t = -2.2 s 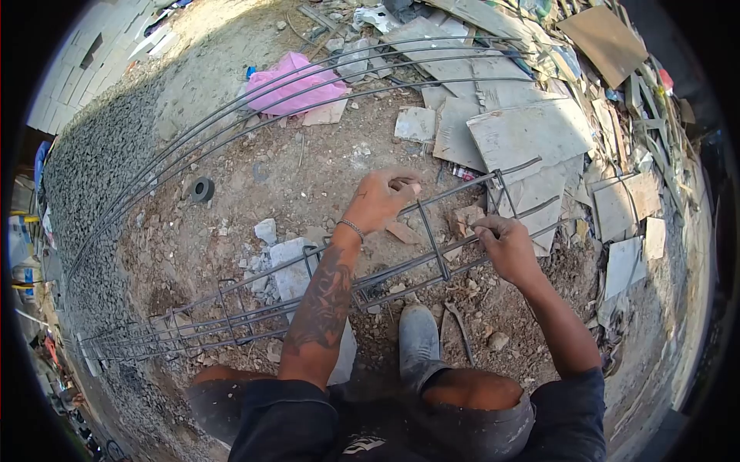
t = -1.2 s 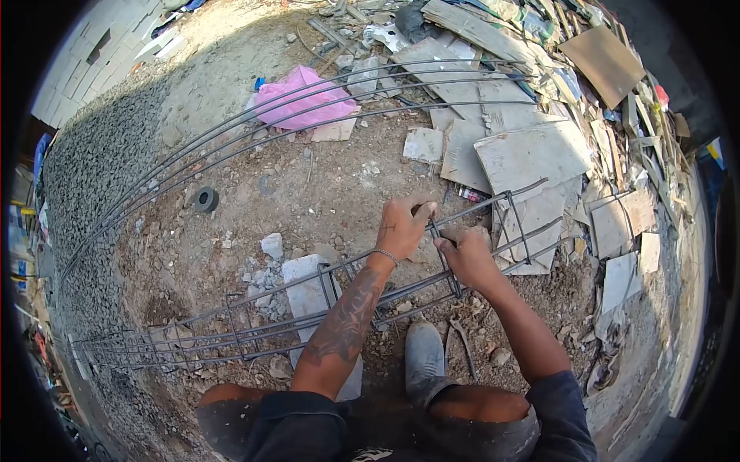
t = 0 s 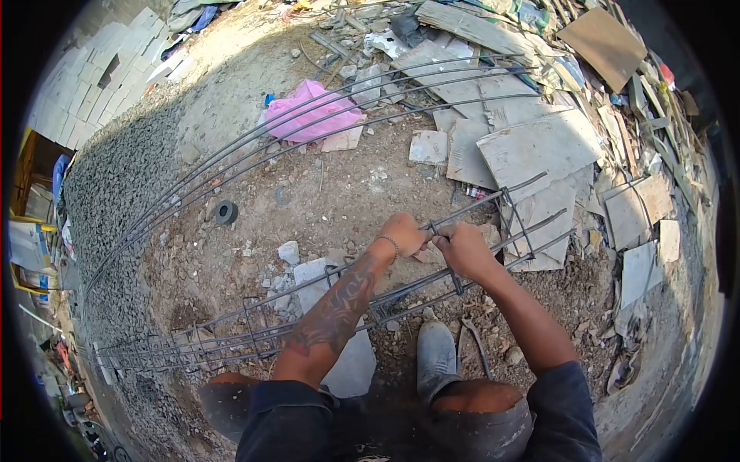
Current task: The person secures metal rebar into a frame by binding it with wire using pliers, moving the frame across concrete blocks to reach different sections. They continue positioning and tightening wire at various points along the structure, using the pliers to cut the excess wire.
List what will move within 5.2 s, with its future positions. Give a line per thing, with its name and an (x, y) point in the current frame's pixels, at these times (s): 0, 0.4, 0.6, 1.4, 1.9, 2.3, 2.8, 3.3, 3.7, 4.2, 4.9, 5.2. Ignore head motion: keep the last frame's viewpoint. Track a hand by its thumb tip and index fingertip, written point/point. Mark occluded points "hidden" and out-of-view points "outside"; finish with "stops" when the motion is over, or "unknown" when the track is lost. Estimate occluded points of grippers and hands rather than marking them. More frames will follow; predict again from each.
thin piece of tie wire: hidden hidden hidden (461, 167) (427, 181) (416, 167) (410, 172) (420, 168) (408, 170) (406, 167) (401, 194) (404, 197)
left hand: (426, 233)/(410, 237) (423, 219)/(424, 226) (423, 216)/(424, 221) (426, 225)/(427, 219) (426, 228)/(426, 216) (426, 209)/(424, 215) (422, 203)/(422, 214) (424, 205)/(422, 214) (422, 205)/(417, 213) (422, 206)/(417, 216) (418, 209)/(422, 216) (425, 211)/(435, 216)
right hand: (436, 239)/(439, 241) (434, 239)/(442, 243) (430, 232)/(442, 240) (443, 198)/(449, 196) (432, 193)/(425, 178) (422, 189)/(414, 178) (432, 235)/(440, 220) (434, 236)/(439, 222) (427, 226)/(434, 216) (431, 228)/(436, 220) (444, 247)/(465, 219) (500, 343)/(514, 334)

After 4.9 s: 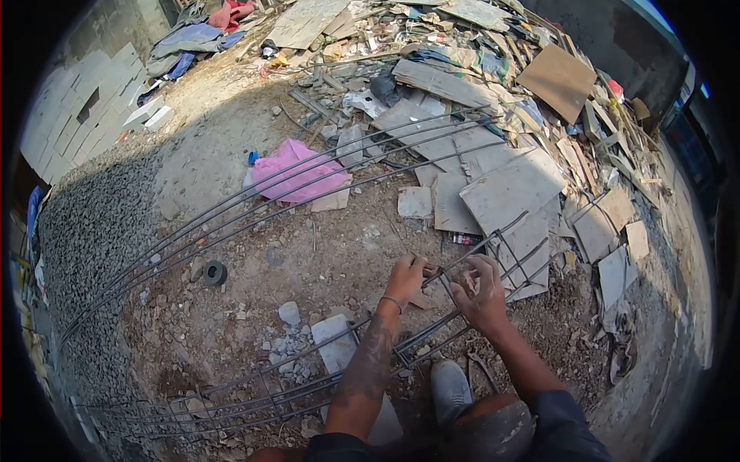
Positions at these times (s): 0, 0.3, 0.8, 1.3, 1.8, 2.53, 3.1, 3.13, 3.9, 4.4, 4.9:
long-handled metal pliers: (480, 371) (480, 371) (480, 371) (474, 379) (494, 371) (479, 268) (449, 231) (448, 230) (426, 235) (419, 218) (418, 213)
thin piece of tie wire: (405, 247) (410, 249) (408, 245) (408, 228) (412, 221) (412, 219) (413, 221) (413, 222) (410, 220) hidden hidden
left hand: (423, 259)/(425, 265) (431, 260)/(438, 263) (430, 257)/(432, 263) (427, 253)/(431, 264) (431, 255)/(434, 263) (427, 254)/(433, 265) (428, 254)/(430, 266) (428, 254)/(431, 266) (426, 254)/(427, 262) (461, 238)/(456, 240) (448, 220)/(447, 232)
right hand: (458, 287)/(474, 260) (508, 365)/(520, 354) (494, 381)/(503, 373) (476, 385)/(485, 389) (498, 373)/(498, 376) (507, 259)/(518, 274) (479, 229)/(480, 214) (477, 228)/(478, 213) (441, 220)/(434, 205) (427, 215)/(412, 192) (392, 151)/(408, 188)

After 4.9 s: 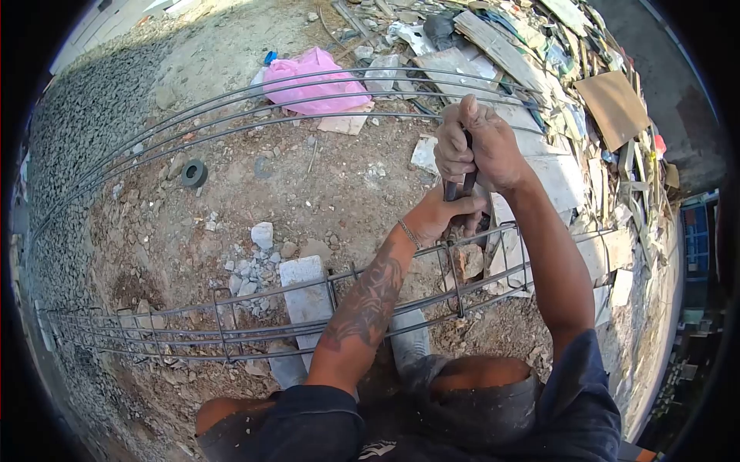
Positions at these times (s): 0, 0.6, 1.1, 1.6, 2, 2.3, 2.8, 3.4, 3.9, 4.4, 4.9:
long-handled metal pliers: (460, 179) (463, 190) (473, 166) (450, 172) (427, 199) (437, 190) (479, 176) (464, 170) (490, 181) (480, 170) (484, 180)
left hand: (482, 197)/(475, 208) (475, 195)/(462, 201) (480, 180)/(469, 197) (469, 196)/(445, 198) (456, 271)/(421, 252) (459, 270)/(424, 250) (499, 189)/(488, 196) (471, 178)/(457, 183) (498, 198)/(486, 205) (483, 180)/(470, 184) (487, 182)/(469, 182)
right hand: (464, 94)/(461, 145) (479, 115)/(475, 139) (510, 96)/(470, 115) (443, 125)/(451, 136) (421, 151)/(421, 168) (435, 135)/(433, 147) (496, 116)/(487, 128) (464, 104)/(464, 124) (525, 127)/(509, 144) (507, 103)/(483, 120) (527, 107)/(500, 128)

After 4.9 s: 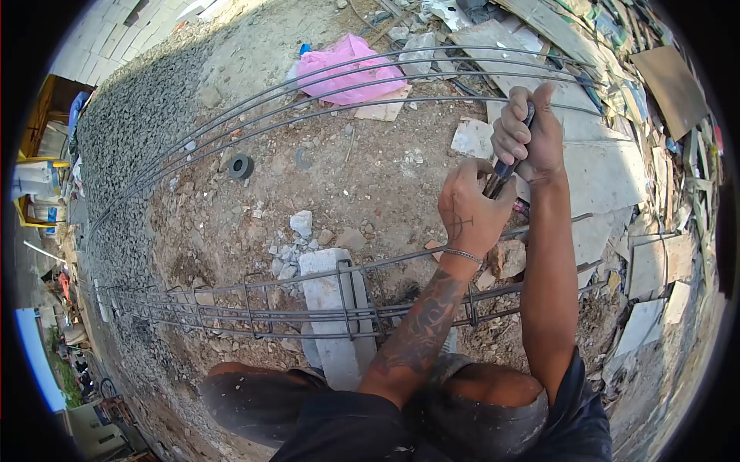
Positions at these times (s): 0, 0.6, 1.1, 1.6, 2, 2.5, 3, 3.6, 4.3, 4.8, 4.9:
long-handled metal pliers: (499, 176) (494, 175) (475, 161) (488, 171) (487, 168) (504, 160) (490, 177) (488, 170) (475, 188) (532, 165) (528, 192)
left hand: (509, 177)/(488, 177) (507, 172)/(492, 181) (490, 168)/(493, 174) (479, 164)/(502, 182) (489, 165)/(508, 188) (508, 158)/(516, 185) (507, 187)/(496, 190) (498, 167)/(486, 173) (430, 147)/(452, 166) (483, 168)/(492, 182) (489, 171)/(493, 182)
right hand: (546, 82)/(512, 112) (552, 77)/(511, 117) (480, 71)/(448, 89) (525, 90)/(487, 84) (505, 74)/(472, 89) (531, 80)/(503, 94) (486, 80)/(485, 122) (501, 71)/(481, 105) (540, 96)/(530, 104) (644, 130)/(629, 136) (641, 117)/(626, 128)

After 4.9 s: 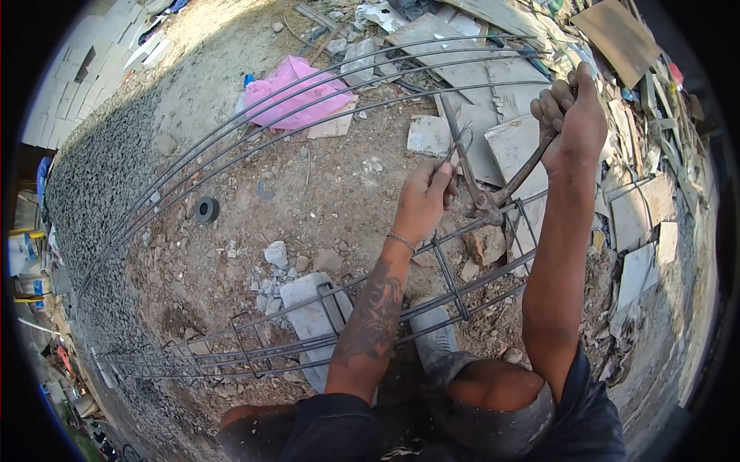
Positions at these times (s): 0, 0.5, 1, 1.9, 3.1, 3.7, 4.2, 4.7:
long-handled metal pliers: (489, 176) (515, 231) (470, 172) (454, 167) (463, 168) (452, 200) (453, 186) (470, 185)
thin piece of tie wire: (459, 144) (427, 137) (424, 157) hidden hidden hidden hidden hidden
left hand: (446, 164)/(453, 174) (417, 148)/(414, 152) (435, 163)/(436, 159) (479, 203)/(464, 173) (471, 184)/(470, 192) (468, 188)/(460, 193) (433, 177)/(416, 177) (487, 204)/(447, 182)
right hand: (590, 72)/(576, 88) (615, 102)/(603, 142) (565, 106)/(548, 134) (493, 94)/(482, 122) (460, 73)/(457, 112) (432, 115)/(434, 168) (459, 70)/(455, 154) (528, 63)/(503, 108)

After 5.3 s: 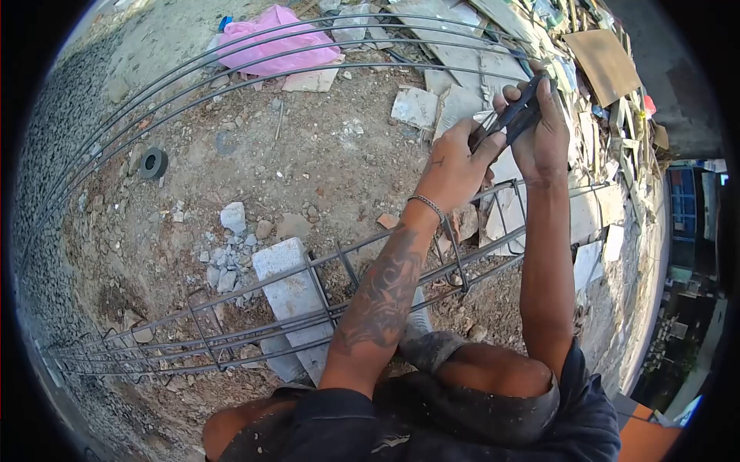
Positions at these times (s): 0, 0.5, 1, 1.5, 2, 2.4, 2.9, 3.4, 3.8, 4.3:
long-handled metal pliers: (491, 133) (487, 131) (486, 137) (485, 136) (486, 139) (490, 142) (493, 141) (497, 139) (468, 124) (507, 136)
thin piece of tie wire: hidden hidden (489, 138) (488, 140) (483, 148) (491, 150) (497, 166) (511, 177) hidden hidden
left hand: (501, 141)/(483, 150) (473, 126)/(479, 141) (472, 110)/(475, 140) (465, 116)/(479, 147) (464, 119)/(484, 153) (474, 121)/(489, 154) (490, 130)/(496, 156) (526, 178)/(505, 167) (470, 142)/(455, 152) (524, 156)/(504, 164)
right hand: (547, 85)/(530, 66) (519, 64)/(507, 55) (535, 77)/(527, 77) (534, 79)/(520, 73) (531, 80)/(516, 82) (540, 86)/(517, 80) (538, 64)/(510, 75) (528, 57)/(506, 82) (466, 53)/(465, 73) (563, 66)/(538, 93)

